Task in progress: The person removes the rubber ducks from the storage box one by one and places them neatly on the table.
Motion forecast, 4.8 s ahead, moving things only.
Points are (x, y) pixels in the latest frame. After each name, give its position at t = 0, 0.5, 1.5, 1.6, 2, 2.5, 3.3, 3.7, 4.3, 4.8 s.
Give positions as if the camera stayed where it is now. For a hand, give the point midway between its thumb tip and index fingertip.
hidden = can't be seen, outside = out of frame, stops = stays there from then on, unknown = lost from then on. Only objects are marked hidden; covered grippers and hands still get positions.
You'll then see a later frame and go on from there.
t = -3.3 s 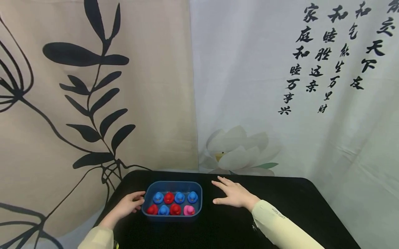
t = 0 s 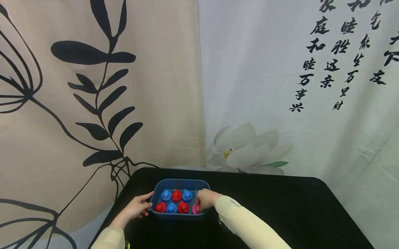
pink rubber duck: (196, 209) (195, 207) (195, 201) (195, 201) (199, 194) (205, 190) (218, 187) (224, 187) (231, 189) (230, 191)
right hand: (195, 210) (193, 207) (193, 202) (193, 201) (197, 194) (203, 190) (215, 187) (221, 186) (227, 189) (226, 191)

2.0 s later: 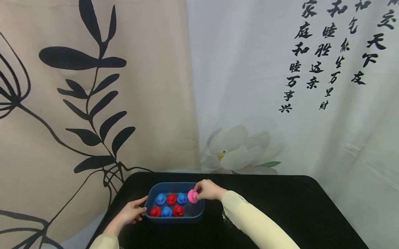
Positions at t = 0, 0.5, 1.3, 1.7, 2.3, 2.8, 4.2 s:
pink rubber duck: (193, 196) (200, 191) (212, 189) (218, 188) (225, 190) (224, 192) (225, 196)
right hand: (191, 196) (197, 192) (209, 189) (215, 188) (221, 190) (220, 192) (221, 196)

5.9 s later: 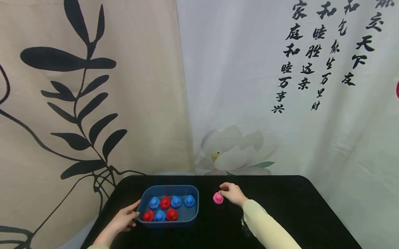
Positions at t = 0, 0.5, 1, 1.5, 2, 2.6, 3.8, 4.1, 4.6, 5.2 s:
right hand: (215, 189) (204, 186) (190, 187) (184, 192) (183, 196) (187, 199) (183, 203) (177, 200) stops

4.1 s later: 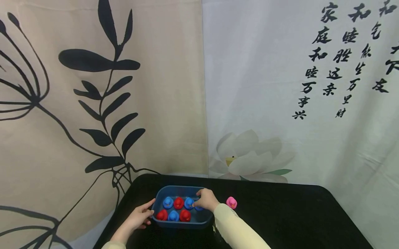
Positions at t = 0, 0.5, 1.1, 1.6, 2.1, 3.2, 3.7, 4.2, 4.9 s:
blue rubber duck: (199, 205) (198, 206) (197, 203) (198, 199) (200, 194) (207, 191) (215, 189) (222, 188) (233, 186)
right hand: (192, 201) (193, 200) (193, 201) (192, 195) (194, 191) (202, 186) (209, 184) (216, 182) (226, 181)

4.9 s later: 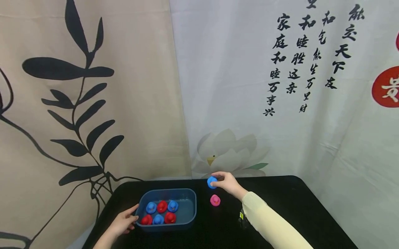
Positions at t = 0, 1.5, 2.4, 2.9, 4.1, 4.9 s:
blue rubber duck: (213, 183) (229, 190) (230, 195) (230, 197) stops
right hand: (208, 179) (224, 187) (226, 193) (224, 195) (209, 185) (175, 200)

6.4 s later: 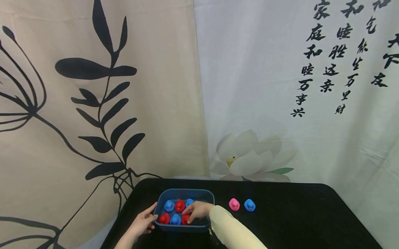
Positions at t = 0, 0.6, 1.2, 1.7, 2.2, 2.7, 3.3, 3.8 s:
red rubber duck: (186, 219) (187, 218) (190, 213) (197, 201) (210, 194) (224, 188) (238, 186) (254, 187)
right hand: (182, 218) (183, 217) (185, 211) (192, 199) (204, 191) (219, 186) (234, 184) (249, 185)

